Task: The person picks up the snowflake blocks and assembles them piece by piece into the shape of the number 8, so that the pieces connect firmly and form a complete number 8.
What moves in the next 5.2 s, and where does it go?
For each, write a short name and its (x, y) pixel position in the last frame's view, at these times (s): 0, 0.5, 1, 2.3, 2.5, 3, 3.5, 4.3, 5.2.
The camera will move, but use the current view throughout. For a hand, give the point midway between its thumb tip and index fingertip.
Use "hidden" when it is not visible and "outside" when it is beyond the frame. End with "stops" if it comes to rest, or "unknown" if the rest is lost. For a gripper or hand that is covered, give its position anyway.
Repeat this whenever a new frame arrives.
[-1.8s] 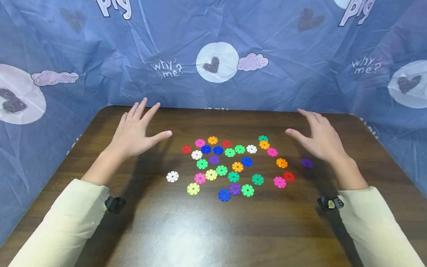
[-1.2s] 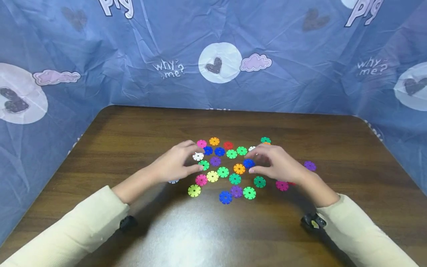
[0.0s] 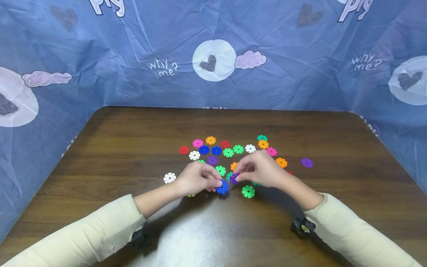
blue snowflake block: (222, 188) (220, 172) (219, 174) (215, 176) (214, 173) (216, 176) (216, 166) (220, 161) (218, 162)
purple snowflake block: (234, 178) (230, 168) (224, 170) (217, 169) (216, 167) (218, 169) (221, 159) stops
light green snowflake block: (248, 191) (248, 191) (248, 191) (248, 191) (248, 192) (249, 191) (242, 160) (233, 149) (231, 152)
left hand: (219, 182) (218, 167) (217, 170) (212, 170) (211, 169) (214, 171) (215, 161) (218, 157) (217, 158)
right hand: (232, 176) (229, 164) (223, 168) (238, 179) (242, 188) (245, 188) (239, 157) (231, 144) (228, 147)

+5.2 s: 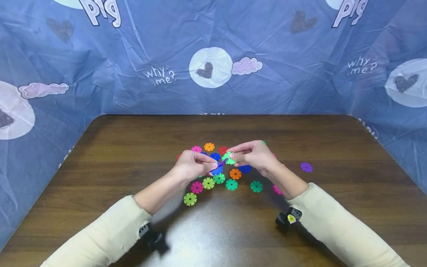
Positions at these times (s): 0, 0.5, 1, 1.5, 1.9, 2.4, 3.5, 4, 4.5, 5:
blue snowflake block: (217, 168) (221, 168) (219, 188) (217, 188) (217, 191) (214, 186) (223, 187) (220, 186) (225, 192) (222, 189)
purple snowflake block: (222, 163) (223, 159) (220, 179) (219, 179) (219, 182) (215, 176) (226, 178) (224, 177) (226, 183) (224, 179)
light green snowflake block: (229, 158) (225, 150) (221, 171) (221, 170) (221, 174) (216, 168) (228, 169) (228, 168) (227, 173) (225, 170)
dark green snowflake block: (256, 187) (256, 187) (256, 187) (256, 187) (256, 187) (256, 187) (238, 163) (233, 164) stops
left hand: (215, 164) (216, 163) (214, 163) (217, 166) (217, 168) (214, 164) (225, 164) (225, 164) (223, 170) (222, 167)
right hand: (227, 153) (226, 147) (222, 165) (221, 165) (223, 166) (249, 176) (237, 160) (232, 162) (228, 163) (261, 176)

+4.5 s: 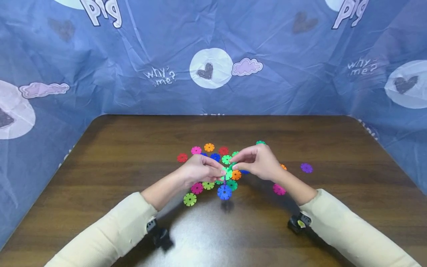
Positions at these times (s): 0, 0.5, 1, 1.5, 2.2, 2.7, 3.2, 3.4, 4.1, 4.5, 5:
blue snowflake block: (225, 192) (222, 189) (222, 189) (219, 188) (220, 190) (221, 189) (221, 190) (223, 190) (236, 205) (234, 209) (230, 204)
purple snowflake block: (225, 183) (224, 179) (223, 179) (221, 179) (223, 181) (223, 180) (223, 182) (225, 181) (232, 195) (229, 200) (226, 195)
light green snowflake block: (227, 174) (225, 170) (225, 171) (225, 171) (227, 172) (227, 171) (228, 173) (228, 172) (227, 186) (223, 190) (220, 186)
dark green snowflake block: (231, 168) (231, 165) (231, 164) (233, 165) (235, 167) (235, 166) (234, 168) (234, 168) (231, 178) (227, 182) (222, 178)
pink snowflake block: (280, 189) (280, 189) (278, 187) (258, 163) (246, 163) (245, 162) (243, 166) (243, 165) (235, 171) (231, 174) (225, 169)
right hand: (228, 164) (261, 177) (271, 184) (253, 160) (242, 159) (241, 157) (239, 160) (238, 159) (233, 164) (227, 166) (231, 167)

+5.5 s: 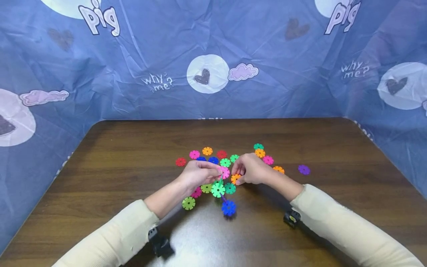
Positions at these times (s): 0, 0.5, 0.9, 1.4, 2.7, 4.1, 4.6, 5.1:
blue snowflake block: (229, 208) (227, 207) (225, 207) (224, 203) (244, 211) (224, 204) (220, 209) (235, 199)
purple snowflake block: (224, 199) (222, 198) (221, 198) (219, 195) (236, 203) (218, 197) (216, 201) (227, 193)
light green snowflake block: (218, 190) (216, 188) (215, 188) (213, 185) (228, 195) (211, 188) (210, 191) (219, 185)
dark green snowflake block: (221, 181) (219, 180) (219, 180) (216, 177) (227, 186) (212, 179) (212, 182) (219, 175)
pink snowflake block: (223, 173) (222, 171) (223, 172) (221, 169) (228, 177) (215, 171) (216, 174) (220, 167)
orange snowflake block: (236, 179) (233, 166) (229, 166) (227, 163) (232, 168) (221, 163) (221, 167) (224, 160)
blue snowflake block: (243, 173) (243, 173) (243, 173) (243, 173) (243, 173) (234, 157) (230, 162) (231, 156)
right hand: (232, 177) (230, 163) (228, 163) (225, 160) (231, 166) (232, 154) (227, 159) (228, 152)

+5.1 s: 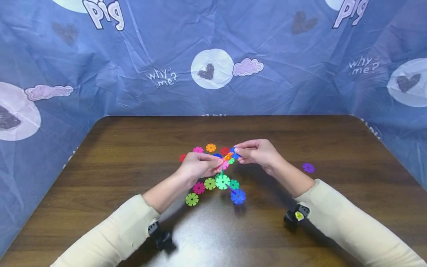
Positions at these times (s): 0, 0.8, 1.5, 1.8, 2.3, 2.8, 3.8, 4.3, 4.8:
blue snowflake block: (238, 197) (260, 207) (260, 202) (258, 200) (259, 201) (261, 201) (272, 189) (269, 189) (267, 190)
purple snowflake block: (231, 190) (251, 206) (250, 202) (248, 200) (250, 202) (252, 201) (264, 191) (259, 191) (258, 192)
light green snowflake block: (223, 182) (241, 205) (239, 203) (238, 200) (239, 203) (241, 202) (252, 194) (249, 193) (248, 195)
dark green snowflake block: (222, 172) (234, 197) (232, 195) (231, 193) (233, 195) (233, 194) (243, 189) (239, 187) (239, 188)
pink snowflake block: (223, 164) (227, 189) (225, 189) (224, 186) (225, 189) (226, 188) (234, 184) (231, 183) (230, 183)
orange snowflake block: (228, 156) (228, 179) (224, 179) (223, 177) (225, 179) (225, 178) (230, 174) stops
blue snowflake block: (235, 153) (229, 172) (226, 171) (225, 168) (226, 170) (226, 169) (230, 165) stops
white snowflake block: hidden hidden (250, 155) (251, 155) (245, 160) (237, 162) (235, 158) stops
right hand: (232, 149) (227, 166) (241, 153) (246, 155) (242, 157) (236, 160) (231, 156) (266, 153) (299, 167)

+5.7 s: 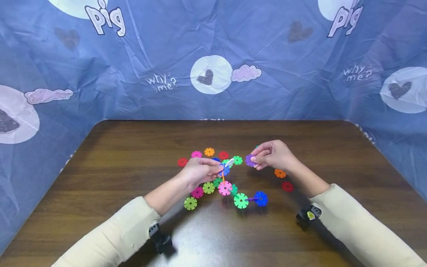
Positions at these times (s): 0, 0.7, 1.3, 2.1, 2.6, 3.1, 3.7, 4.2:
blue snowflake block: (261, 199) (262, 199) (255, 206) (251, 209) (258, 203) (274, 191) (276, 193) (271, 178)
purple snowflake block: (252, 200) (252, 199) (246, 206) (241, 208) (247, 203) (270, 197) (273, 200) (268, 186)
light green snowflake block: (241, 201) (242, 201) (235, 206) (229, 207) (237, 202) (263, 202) (266, 207) (263, 194)
dark green snowflake block: (233, 194) (233, 195) (228, 198) (223, 198) (229, 194) (254, 200) (257, 209) (255, 197)
pink snowflake block: (225, 188) (225, 189) (221, 191) (217, 190) (222, 186) (244, 199) (247, 209) (246, 200)
orange snowflake block: (223, 178) (223, 179) (220, 182) (218, 180) (222, 177) (238, 190) (239, 202) (237, 195)
blue snowflake block: (225, 170) (225, 171) (223, 173) (221, 172) (224, 168) (232, 182) (231, 196) (228, 191)
white snowflake block: (230, 163) (230, 164) (227, 167) (227, 166) (229, 160) (233, 173) (229, 185) (225, 182)
purple snowflake block: (251, 160) (239, 158) (237, 162) (237, 163) (236, 156) (235, 163) (229, 176) (224, 173)
left hand: (221, 165) (222, 167) (219, 167) (218, 167) (221, 163) (226, 167) (225, 173) (220, 170)
right hand: (248, 157) (237, 156) (234, 160) (233, 161) (234, 152) (232, 158) (228, 169) (271, 165)

